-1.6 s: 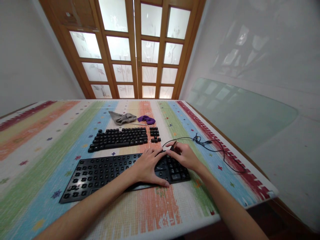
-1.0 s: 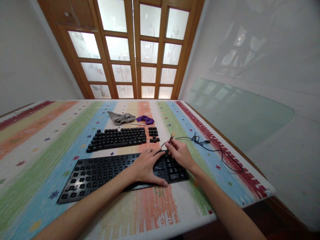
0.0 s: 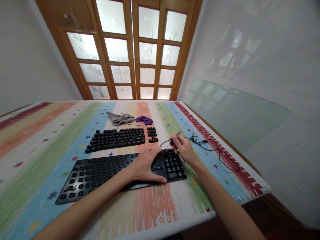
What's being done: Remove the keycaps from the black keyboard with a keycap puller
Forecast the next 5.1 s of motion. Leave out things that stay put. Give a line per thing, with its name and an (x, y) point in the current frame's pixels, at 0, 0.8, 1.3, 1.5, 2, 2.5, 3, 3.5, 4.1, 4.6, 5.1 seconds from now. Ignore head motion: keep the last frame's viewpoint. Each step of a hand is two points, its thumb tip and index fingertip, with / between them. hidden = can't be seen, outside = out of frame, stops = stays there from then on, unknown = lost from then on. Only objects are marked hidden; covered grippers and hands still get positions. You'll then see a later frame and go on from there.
wire keycap puller with black handle: (173, 142) (174, 139) (180, 135) (180, 134) (182, 134) (181, 135) (181, 136) (180, 137) (176, 139) stops
black keycap: hidden (163, 143) (168, 138) (168, 136) (169, 133) (165, 124) (161, 126) (160, 125) (160, 126) stops
left hand: (166, 183)/(164, 151) (167, 148)/(164, 140) (172, 142)/(170, 137) (171, 139)/(171, 136) (169, 135)/(169, 132) (164, 127)/(166, 126) (160, 129)/(161, 129) (161, 129)/(161, 125) (161, 129)/(162, 128) (160, 129)/(161, 127) (158, 120)/(159, 121)
right hand: (173, 137)/(170, 140) (178, 136)/(172, 137) (185, 132)/(180, 134) (186, 131)/(181, 133) (187, 130)/(183, 132) (186, 130)/(182, 134) (184, 131)/(181, 134) (183, 131)/(180, 135) (177, 135)/(176, 138) (178, 135)/(176, 138) (180, 133)/(177, 137)

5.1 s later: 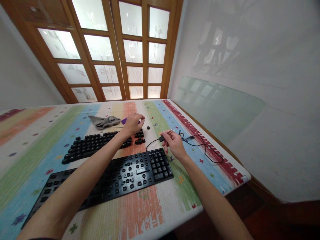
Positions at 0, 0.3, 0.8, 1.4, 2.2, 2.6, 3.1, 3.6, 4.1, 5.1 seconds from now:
black keycap: hidden hidden hidden hidden (151, 150) (150, 147) (150, 147) (150, 133) (152, 127) (153, 128)
left hand: (144, 121)/(145, 122) (150, 146)/(152, 147) (148, 153)/(155, 155) (148, 154)/(154, 156) (153, 156)/(153, 145) (150, 149)/(151, 147) (149, 149)/(150, 147) (149, 135)/(151, 131) (151, 128)/(154, 127) (149, 130)/(151, 127)
right hand: (163, 132)/(162, 136) (161, 137)/(161, 141) (155, 144)/(157, 148) (153, 143)/(155, 148) (160, 139)/(158, 143) (160, 137)/(159, 141) (159, 137)/(159, 141) (161, 135)/(160, 140) stops

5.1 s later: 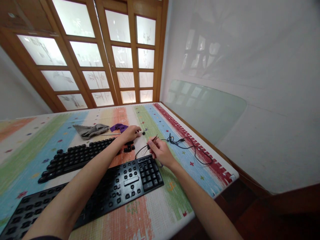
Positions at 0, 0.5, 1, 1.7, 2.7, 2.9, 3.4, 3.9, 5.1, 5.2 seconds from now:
wire keycap puller with black handle: (149, 146) (149, 146) (149, 147) (148, 148) (147, 149) (150, 147) (152, 150) (146, 154) (148, 147) (147, 147)
black keycap: (143, 133) (143, 133) (142, 132) (136, 133) stops
left hand: (139, 135)/(141, 133) (143, 136)/(145, 133) (143, 135)/(144, 133) (138, 134)/(141, 133) (136, 129)/(139, 126) (134, 132)/(137, 130) (144, 159)/(147, 160) (143, 161)/(146, 161) (145, 161)/(147, 151) (145, 160)/(147, 151)
right hand: (148, 141)/(148, 146) (148, 142)/(149, 147) (148, 141)/(148, 146) (147, 142)/(147, 148) (146, 143)/(146, 148) (149, 141)/(149, 147) (149, 145)/(151, 152) (141, 159)/(147, 162) (149, 142)/(148, 145) (148, 143)/(148, 146)

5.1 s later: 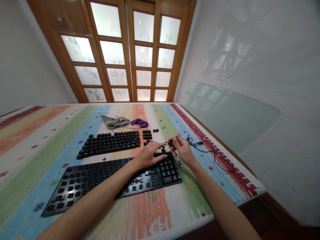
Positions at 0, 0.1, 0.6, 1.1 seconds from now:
left hand: (165, 156)/(167, 147) (165, 155)/(167, 147) (163, 152)/(164, 147) (162, 150)/(161, 147)

